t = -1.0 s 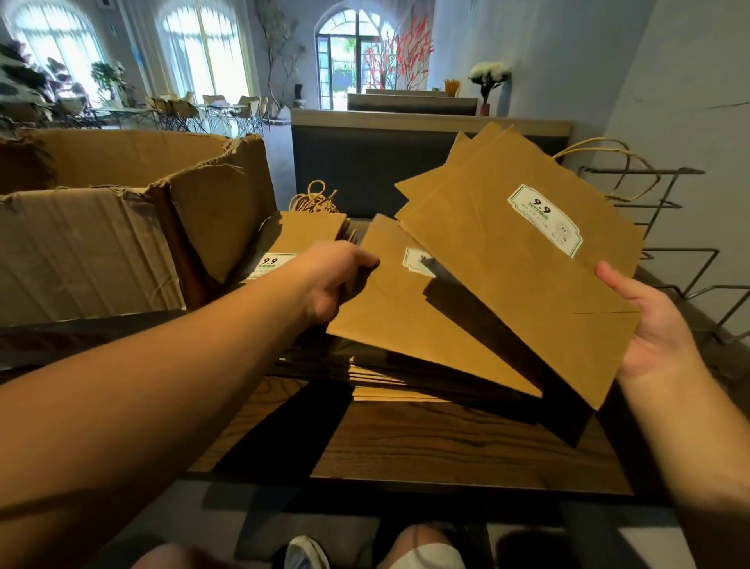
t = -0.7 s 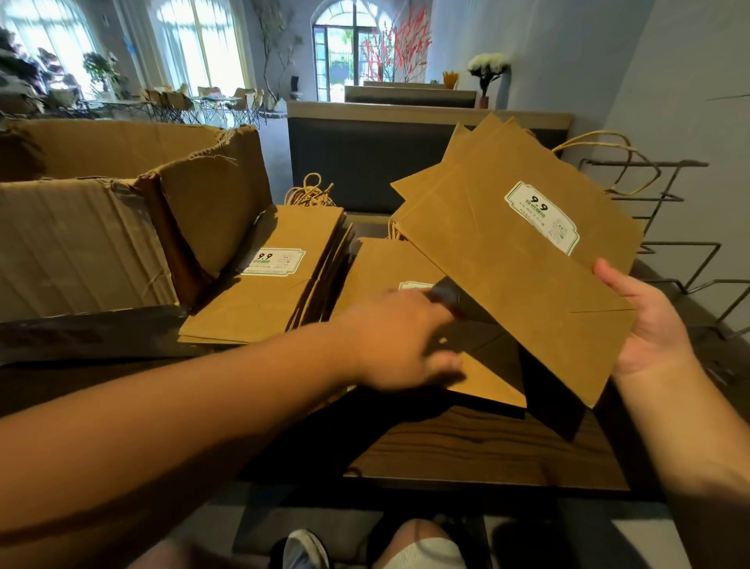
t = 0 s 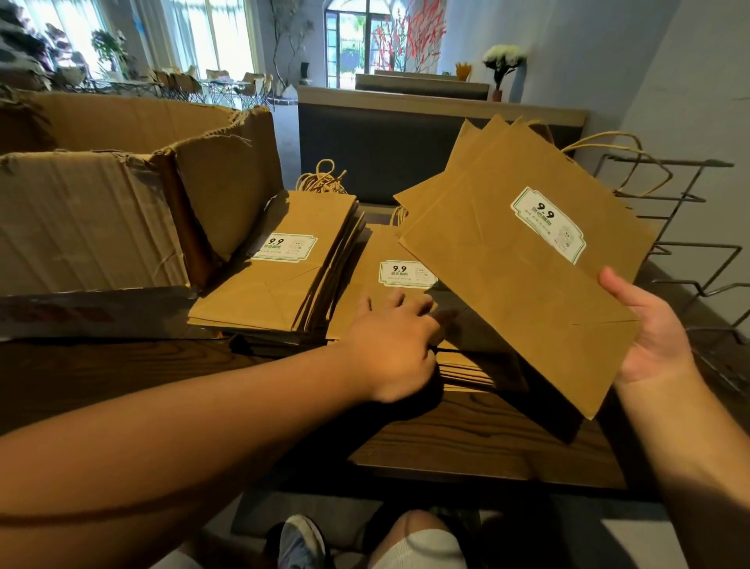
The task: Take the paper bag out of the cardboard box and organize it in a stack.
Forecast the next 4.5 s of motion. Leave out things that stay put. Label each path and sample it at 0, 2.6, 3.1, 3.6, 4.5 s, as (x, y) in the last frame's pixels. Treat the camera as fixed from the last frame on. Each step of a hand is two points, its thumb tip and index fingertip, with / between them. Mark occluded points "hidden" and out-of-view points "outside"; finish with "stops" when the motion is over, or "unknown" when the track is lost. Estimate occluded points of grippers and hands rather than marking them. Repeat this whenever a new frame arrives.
handful of brown paper bags: (530, 252) hidden hidden (548, 250) (532, 249)
brown paper bag: hidden hidden (430, 279) (398, 283) hidden
brown paper bag: hidden hidden hidden (478, 259) (407, 275)

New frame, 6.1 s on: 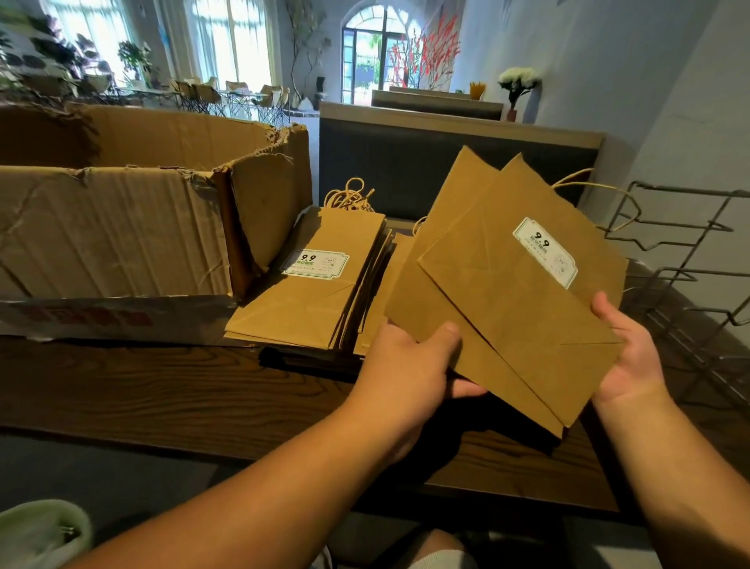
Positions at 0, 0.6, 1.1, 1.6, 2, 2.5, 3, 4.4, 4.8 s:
handful of brown paper bags: (527, 282) (596, 278) (629, 272) (601, 271) (603, 267) (565, 273) (480, 304) (473, 309) (474, 298)
brown paper bag: (439, 299) (422, 258) (476, 297) (472, 306) (442, 303) (441, 301) hidden hidden hidden
left hand: (463, 323)/(454, 293) (405, 270)/(390, 233) (494, 347)/(514, 313) (486, 360)/(531, 322) (486, 357)/(516, 310) (498, 379)/(480, 339) (453, 388)/(435, 369) (453, 375)/(449, 338) (446, 358)/(447, 323)
right hand: (598, 288)/(565, 279) (635, 296)/(611, 291) (658, 297)/(635, 289) (646, 297)/(614, 287) (648, 295)/(623, 293) (634, 288)/(593, 276) (541, 266)/(532, 275) (523, 291)/(517, 270) (521, 283)/(522, 256)

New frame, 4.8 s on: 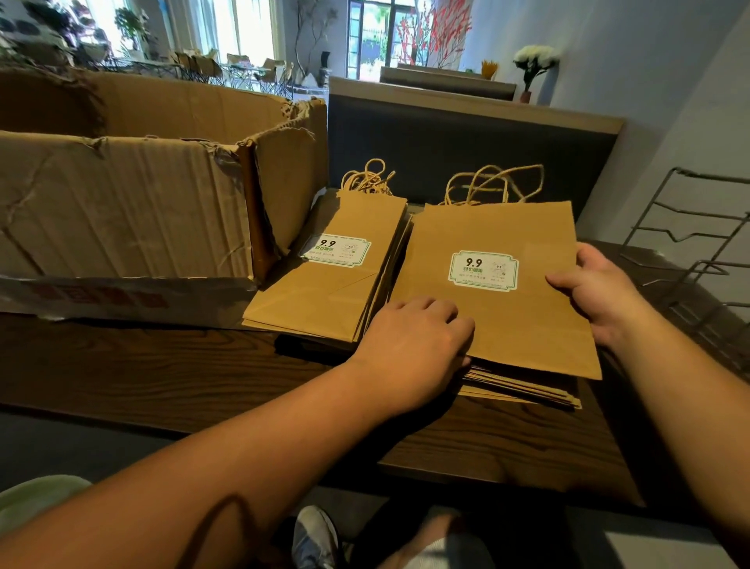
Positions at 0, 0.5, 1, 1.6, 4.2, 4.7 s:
handful of brown paper bags: (495, 287) (491, 299) (480, 299) stops
left hand: (473, 350)/(473, 313) (481, 349)/(474, 319) (378, 206)/(393, 168) (153, 161)/(175, 169) unknown
right hand: (548, 273)/(549, 245) (537, 276)/(561, 240) (407, 184)/(415, 145) (202, 160)/(191, 151) unknown

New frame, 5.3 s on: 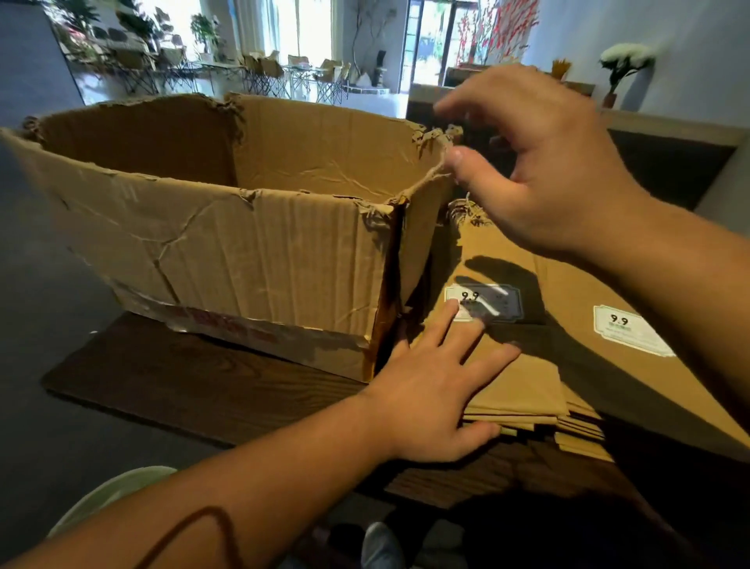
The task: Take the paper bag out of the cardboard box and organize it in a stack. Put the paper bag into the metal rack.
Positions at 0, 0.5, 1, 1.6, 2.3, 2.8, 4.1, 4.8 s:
bundle of brown paper bags: hidden hidden hidden hidden (631, 352) (631, 352) outside outside
left hand: (498, 423)/(517, 340) (484, 407)/(528, 314) (471, 372)/(510, 297) (496, 410)/(541, 338) (678, 432)/(682, 368) (665, 377)/(638, 342) (704, 334)/(667, 257) (686, 347)/(665, 284)
right hand: (444, 145)/(435, 107) (583, 321)/(577, 281) (530, 343)/(515, 301) (593, 394)/(592, 345) (680, 353)/(693, 321) (679, 323)/(693, 300) outside outside

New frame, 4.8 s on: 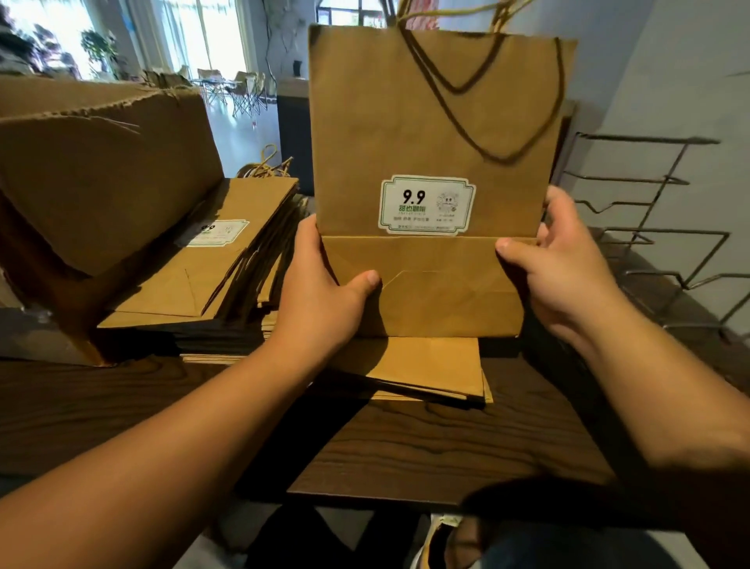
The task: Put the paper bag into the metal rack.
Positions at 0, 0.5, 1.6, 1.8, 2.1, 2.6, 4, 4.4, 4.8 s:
bundle of brown paper bags: (431, 188) (598, 90) (676, 175) (694, 180) (670, 177) (680, 198) (613, 214) stops
bundle of brown paper bags: hidden (405, 292) (405, 292) (405, 292) (405, 292) (405, 292) (372, 304) (376, 302) (378, 297)
left hand: (379, 267)/(342, 208) (517, 176)/(486, 146) (568, 233)/(546, 217) (566, 238)/(545, 216) (552, 225)/(533, 228) (512, 235)/(493, 199) (397, 343)/(412, 306) (403, 353)/(416, 316) (412, 367)/(415, 315)
right hand: (495, 244)/(507, 193) (667, 130)/(713, 51) (707, 217)/(691, 225) (713, 241)/(688, 240) (711, 231)/(694, 247) (583, 219)/(582, 257) (476, 308)/(461, 302) (491, 304)/(478, 292) (449, 303)/(437, 298)

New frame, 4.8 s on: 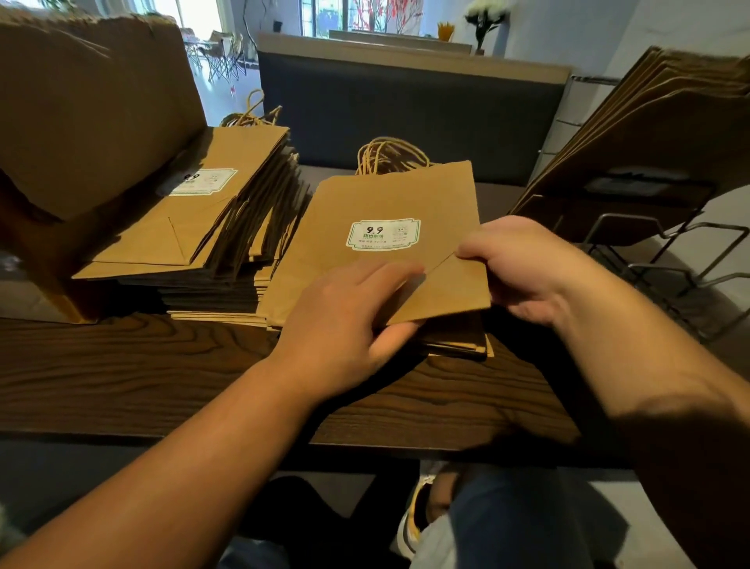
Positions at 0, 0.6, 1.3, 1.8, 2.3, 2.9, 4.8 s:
bundle of brown paper bags: (381, 246) (402, 106) (459, 77) (743, 23) outside outside (686, 135)
left hand: (416, 317)/(418, 266) (310, 187)/(257, 133) (369, 200)/(351, 153) (551, 169)/(579, 105) (628, 152)/(666, 108) (621, 122)/(623, 107) (549, 202)/(521, 152)
right hand: (453, 256)/(440, 250) (506, 196)/(495, 165) (515, 203)/(554, 150) outside outside outside (729, 180)/outside

